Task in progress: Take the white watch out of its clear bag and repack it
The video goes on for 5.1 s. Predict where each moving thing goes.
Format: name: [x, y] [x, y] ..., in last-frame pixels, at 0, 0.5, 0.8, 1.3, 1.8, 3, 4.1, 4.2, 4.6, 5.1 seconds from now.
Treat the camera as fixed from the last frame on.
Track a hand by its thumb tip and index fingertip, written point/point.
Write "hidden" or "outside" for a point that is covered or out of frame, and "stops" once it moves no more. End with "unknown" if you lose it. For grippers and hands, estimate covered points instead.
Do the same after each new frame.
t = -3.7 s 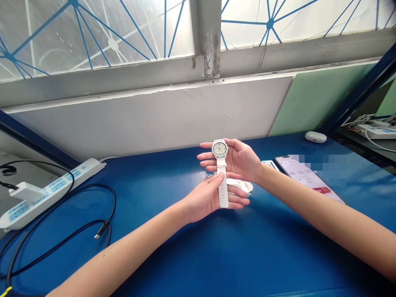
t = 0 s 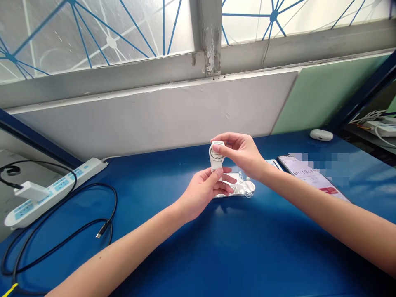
white wristwatch: [217, 154] [224, 164] [222, 164] [222, 164] [218, 156] [235, 183] [247, 174] [245, 176] [243, 179] [238, 179]
left hand: [225, 167]/[232, 172] [234, 175]/[242, 187] [230, 175]/[239, 186] [228, 172]/[236, 184] [220, 168]/[222, 173] [229, 189]/[223, 161] [228, 189]/[226, 176] stops
right hand: [213, 147]/[212, 145] [219, 136]/[201, 148] [221, 133]/[201, 148] [221, 133]/[202, 148] [221, 141]/[208, 148] [249, 184]/[234, 176] [260, 175]/[250, 172] [257, 177]/[246, 174] [249, 185]/[238, 178] [250, 183]/[239, 182]

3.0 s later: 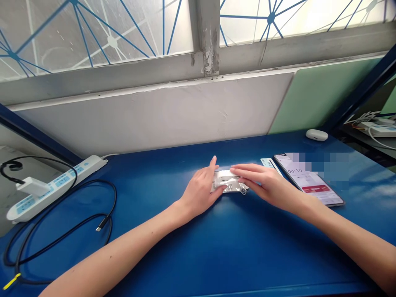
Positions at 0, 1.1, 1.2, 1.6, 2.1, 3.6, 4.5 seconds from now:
white wristwatch: [230, 180] [243, 172] [241, 173] [238, 177] [234, 176] hidden hidden
left hand: [225, 186]/[220, 159] [224, 186]/[223, 174] [224, 187]/[223, 173] [224, 188]/[222, 173] [223, 188]/[221, 173] [226, 193]/[224, 171] [225, 195]/[225, 172]
right hand: [243, 181]/[229, 173] [255, 172]/[245, 170] [252, 175]/[242, 172] [244, 182]/[234, 176] [245, 180]/[235, 180] [249, 177]/[246, 180] [240, 192]/[229, 182]

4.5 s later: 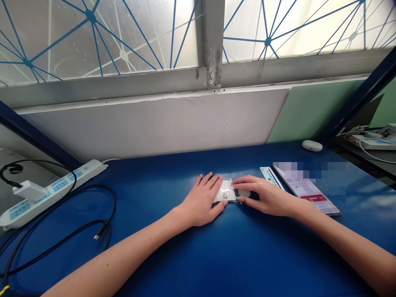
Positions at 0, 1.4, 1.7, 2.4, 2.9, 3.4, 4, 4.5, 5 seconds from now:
clear plastic bag with paper insert: [225, 191] [225, 191] [225, 192] [225, 191] [224, 192] [226, 191] [226, 192] [226, 190] [232, 196]
left hand: [227, 203]/[226, 180] [228, 203]/[225, 180] [227, 203]/[224, 180] [228, 203]/[225, 180] [228, 203]/[225, 181] [227, 203]/[225, 182] [227, 202]/[225, 181] [226, 199]/[226, 183] [228, 206]/[232, 187]
right hand: [242, 200]/[231, 190] [239, 197]/[229, 191] [239, 199]/[230, 191] [233, 205]/[226, 189] [233, 207]/[226, 187] [232, 212]/[223, 188] [240, 196]/[228, 188] [244, 185]/[232, 180] [243, 186]/[236, 186]

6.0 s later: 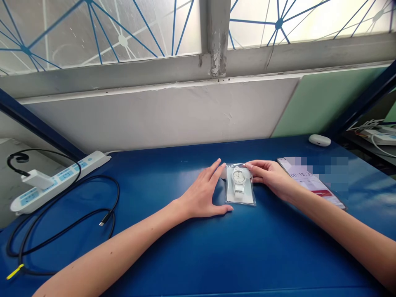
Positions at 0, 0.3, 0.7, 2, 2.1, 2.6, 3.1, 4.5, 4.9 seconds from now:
white wristwatch: [239, 179] [233, 184] [232, 182] [230, 180] stops
clear plastic bag with paper insert: [239, 185] [237, 191] [234, 188] [232, 186] stops
left hand: [232, 211]/[227, 164] [233, 214]/[231, 173] [233, 209]/[227, 173] unknown
right hand: [245, 165]/[241, 167] [241, 171]/[235, 169] [244, 198]/[234, 168] [245, 202]/[235, 166] [245, 201]/[235, 165] [244, 201]/[234, 167] stops

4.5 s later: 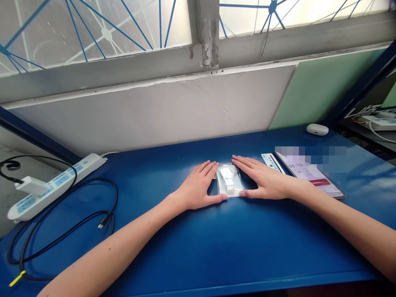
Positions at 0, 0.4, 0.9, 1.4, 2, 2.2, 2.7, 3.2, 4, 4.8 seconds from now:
clear plastic bag with paper insert: [229, 181] [229, 181] [228, 181] [226, 179] [225, 179] [224, 178] [229, 179] [228, 179] [229, 178] [226, 170]
left hand: [228, 199]/[221, 166] [228, 199]/[220, 165] [227, 199]/[220, 166] [220, 190]/[218, 164] [207, 177]/[219, 168] [207, 175]/[212, 166] [216, 180]/[216, 168] [220, 196]/[215, 168] [221, 198]/[217, 168] [212, 177]/[215, 165]
right hand: [242, 195]/[232, 161] [240, 195]/[232, 161] [242, 194]/[232, 161] [240, 190]/[232, 161] [238, 187]/[229, 164] [239, 187]/[230, 164] [244, 188]/[235, 165] [247, 188]/[237, 163] [247, 188]/[237, 165] [242, 174]/[235, 171]

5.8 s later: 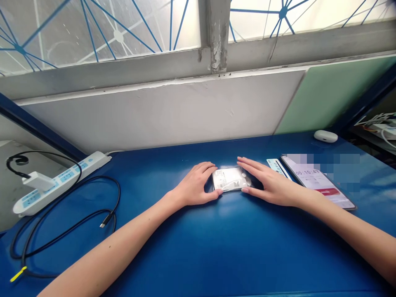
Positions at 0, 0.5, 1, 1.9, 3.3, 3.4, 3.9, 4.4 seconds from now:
right hand: [246, 190]/[237, 165] [246, 191]/[240, 166] [242, 189]/[239, 165] [246, 179]/[235, 164] [244, 182]/[237, 178] [244, 182]/[237, 179] [242, 186]/[236, 181] [242, 181]/[236, 178]

